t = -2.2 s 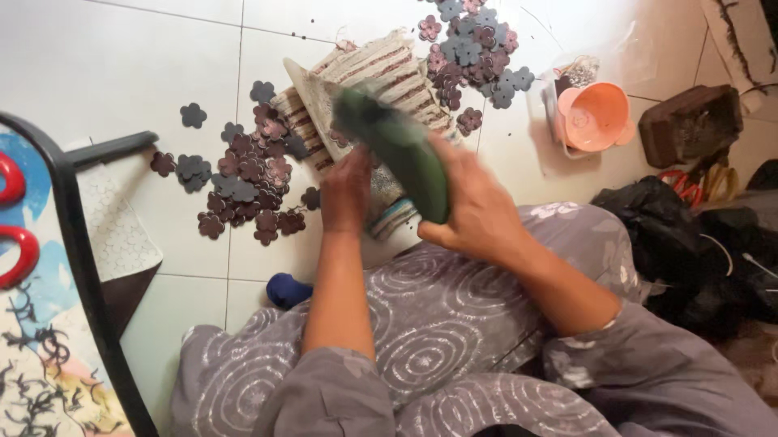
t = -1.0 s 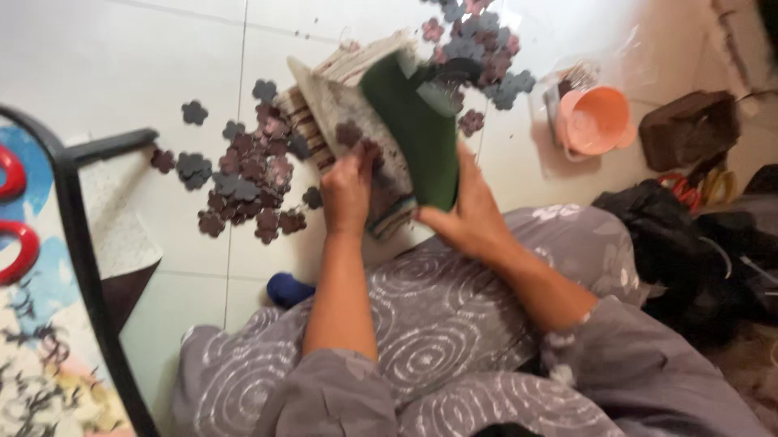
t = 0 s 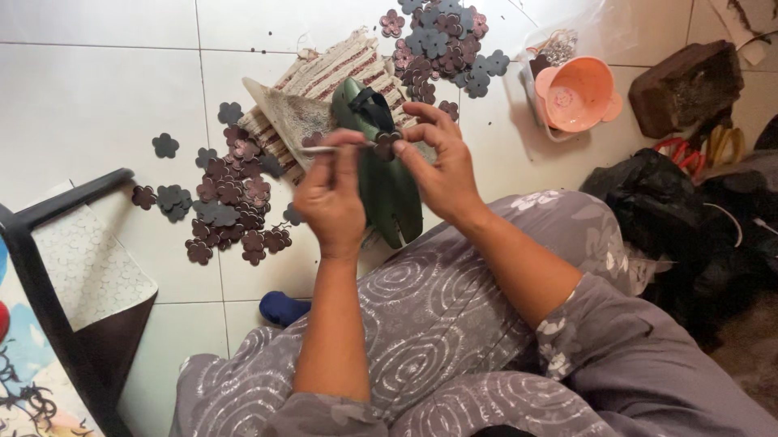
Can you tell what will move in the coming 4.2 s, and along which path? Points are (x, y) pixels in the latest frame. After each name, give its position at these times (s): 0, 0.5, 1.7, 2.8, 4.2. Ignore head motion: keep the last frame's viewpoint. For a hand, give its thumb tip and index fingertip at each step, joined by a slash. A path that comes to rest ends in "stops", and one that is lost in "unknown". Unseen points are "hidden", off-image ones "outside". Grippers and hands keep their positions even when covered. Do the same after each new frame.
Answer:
nail-like metal hole punch: (334, 148) (202, 222) (72, 217) (76, 209) (83, 210)
left hand: (341, 143)/(347, 133) (223, 218)/(215, 191) (68, 214)/(59, 195) (85, 207)/(73, 191) (86, 206)/(78, 186)
right hand: (399, 149)/(399, 146) (335, 150)/(339, 145) (323, 167)/(301, 153) (314, 158)/(311, 145) (332, 123)/(317, 110)

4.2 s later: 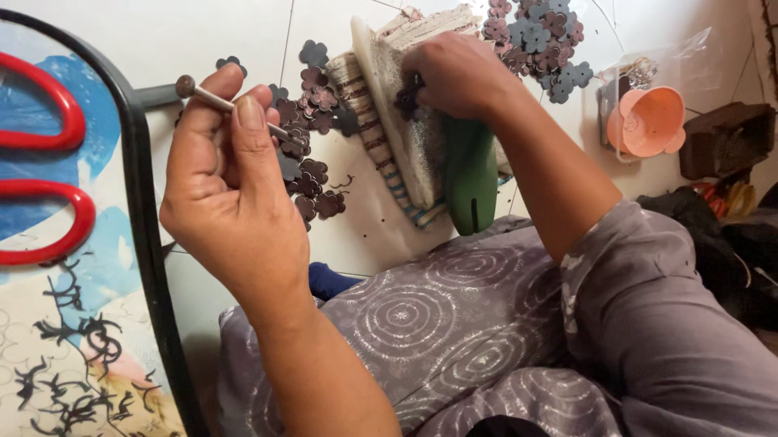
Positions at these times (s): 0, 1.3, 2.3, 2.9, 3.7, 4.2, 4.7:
green plastic shoe last: (468, 152) (479, 131) (526, 96) (521, 93) (512, 145) (592, 145) outside
nail-like metal hole punch: (233, 108) (334, 98) (391, 127) (418, 128) (425, 124) stops
brown leather flower cutout: (408, 100) (421, 140) (421, 140) (421, 140) hidden hidden hidden
left hand: (244, 104)/(232, 78) (339, 94)/(339, 72) (402, 122)/(396, 109) (422, 132)/(421, 119) (421, 130)/(424, 113) (432, 131)/(429, 112) (431, 129)/(427, 109)
right hand: (428, 93)/(415, 76) (443, 175)/(530, 94) (460, 163)/(527, 100) (474, 173)/(527, 99) (500, 239)/(539, 149) (512, 217)/(554, 145) (547, 217)/(624, 142)

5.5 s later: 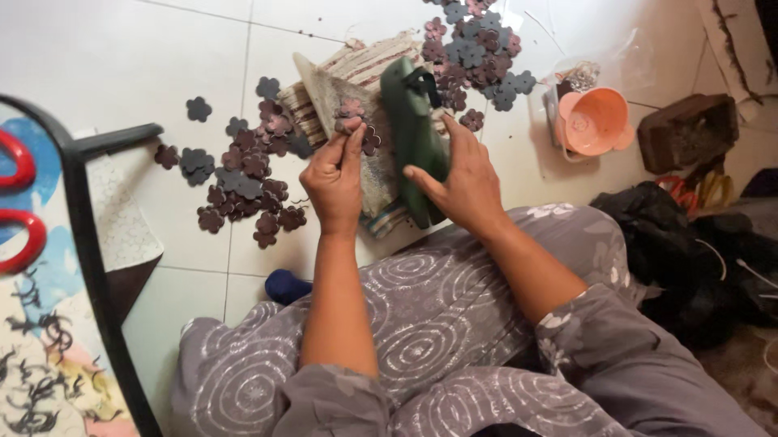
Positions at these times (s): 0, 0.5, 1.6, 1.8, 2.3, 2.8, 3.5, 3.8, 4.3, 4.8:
green plastic shoe last: (416, 136) (414, 136) (414, 136) (414, 136) (410, 131) (409, 130) (425, 112) (619, 114) (444, 114) (408, 143)
nail-like metal hole punch: (353, 134) (363, 133) (301, 130) (306, 136) (343, 146) (349, 142) (372, 149) (375, 146) stops
brown leather flower cutout: (370, 141) (419, 145) hidden hidden hidden hidden hidden hidden hidden hidden
left hand: (359, 134)/(356, 124) (360, 130)/(359, 117) (300, 127)/(295, 115) (306, 134)/(302, 120) (347, 146)/(347, 136) (356, 148)/(352, 137) (375, 155)/(373, 139) stops
right hand: (408, 171)/(447, 115) (433, 153)/(434, 155) (367, 147)/(369, 153) (360, 149)/(354, 147) (400, 190)/(442, 117) (395, 193)/(441, 118) (422, 187)/(456, 123) (477, 211)/(535, 122) (447, 223)/(477, 138) (433, 228)/(457, 155)

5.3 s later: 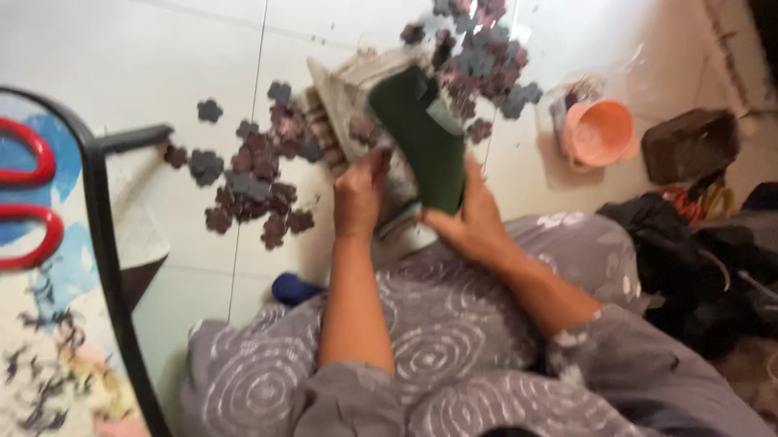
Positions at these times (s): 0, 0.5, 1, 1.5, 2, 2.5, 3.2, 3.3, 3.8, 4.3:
green plastic shoe last: (423, 136) (432, 162) (432, 162) (432, 162) (432, 162) (432, 162) (423, 145) (422, 145) (426, 142) (437, 169)
nail-like metal hole punch: (379, 143) (368, 139) (362, 136) (300, 131) (308, 132) (332, 148) (353, 155) (359, 157) (376, 163) (377, 157)
brown leather flower cutout: hidden (389, 148) (422, 153) hidden hidden hidden hidden hidden hidden hidden
left hand: (383, 157)/(382, 151) (377, 144)/(377, 133) (359, 137)/(359, 119) (302, 130)/(295, 114) (309, 129)/(302, 115) (333, 146)/(332, 133) (359, 159)/(358, 149) (365, 161)/(363, 152) (376, 171)/(372, 155) (376, 169)/(377, 155)
right hand: (425, 215)/(459, 143) (426, 165)/(440, 140) (441, 159)/(443, 164) (381, 125)/(378, 115) (372, 130)/(372, 128) (405, 157)/(433, 99) (404, 205)/(446, 132) (402, 210)/(449, 135) (419, 208)/(455, 137) (429, 235)/(476, 160)

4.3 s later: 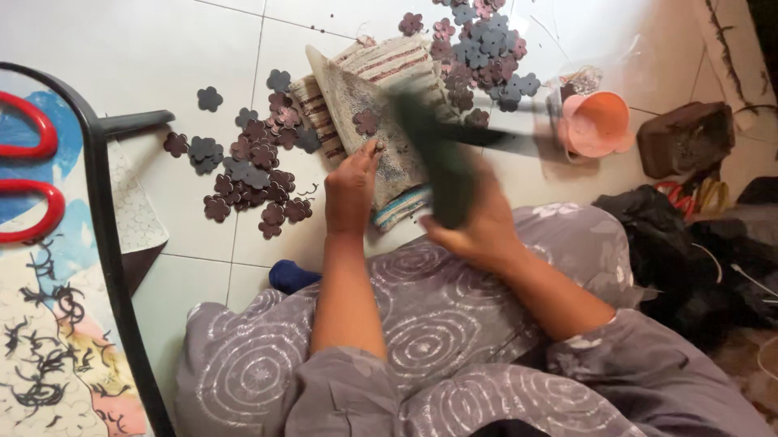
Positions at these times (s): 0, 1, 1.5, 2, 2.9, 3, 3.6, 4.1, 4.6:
green plastic shoe last: (433, 152) (640, 129) (411, 130) (422, 143) (448, 110) (456, 109) (431, 114) stops
nail-like metal hole punch: (376, 146) (380, 144) (355, 142) (389, 141) (342, 122) (343, 117) (354, 120) (356, 119) (350, 134)
brown leather flower cutout: hidden hidden (371, 152) (418, 147) hidden hidden hidden hidden hidden
brown leather flower cutout: (366, 123) (366, 123) (366, 123) (366, 123) (366, 123) (366, 123) (366, 123) (366, 123) (372, 142)
left hand: (374, 158)/(375, 143) (379, 153)/(375, 136) (362, 144)/(362, 137) (398, 143)/(399, 132) (349, 124)/(351, 113) (353, 123)/(354, 117) (361, 122)/(349, 119) (363, 123)/(351, 121) (361, 142)/(347, 145)
right hand: (425, 222)/(472, 147) (452, 220)/(489, 156) (411, 178)/(442, 122) (429, 152)/(432, 155) (443, 155)/(471, 118) (449, 148)/(470, 118) (431, 161)/(458, 120) stops

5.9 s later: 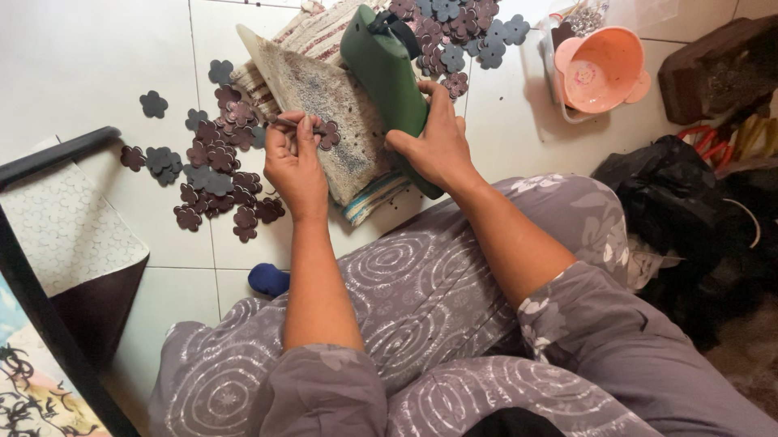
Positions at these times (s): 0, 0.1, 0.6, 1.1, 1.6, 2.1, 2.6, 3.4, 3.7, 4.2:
green plastic shoe last: (387, 85) (386, 86) (389, 87) (509, 40) (344, 107) (352, 124) (358, 115) (372, 136) stops
nail-like metal hole punch: (295, 126) (296, 127) (314, 124) (321, 121) (329, 114) hidden hidden (324, 124) (342, 125) (160, 168)
brown leather flower cutout: (327, 135) (327, 135) (327, 135) hidden hidden hidden hidden (354, 122) (385, 125) (479, 59)
left hand: (305, 121)/(302, 115) (306, 121)/(303, 115) (325, 125)/(323, 115) (329, 127)/(322, 112) (335, 124)/(328, 106) (341, 119)/(330, 105) (335, 125)/(331, 111) (334, 124)/(330, 108) (355, 126)/(351, 108) (163, 163)/(157, 133)
right hand: (393, 141)/(425, 84) (393, 142)/(426, 83) (383, 165)/(425, 82) (417, 184)/(468, 70) (385, 219)/(407, 119) (390, 216)/(401, 124) (384, 202)/(404, 117) (372, 139)/(381, 113) (394, 134)/(396, 137) (452, 67)/(454, 62)

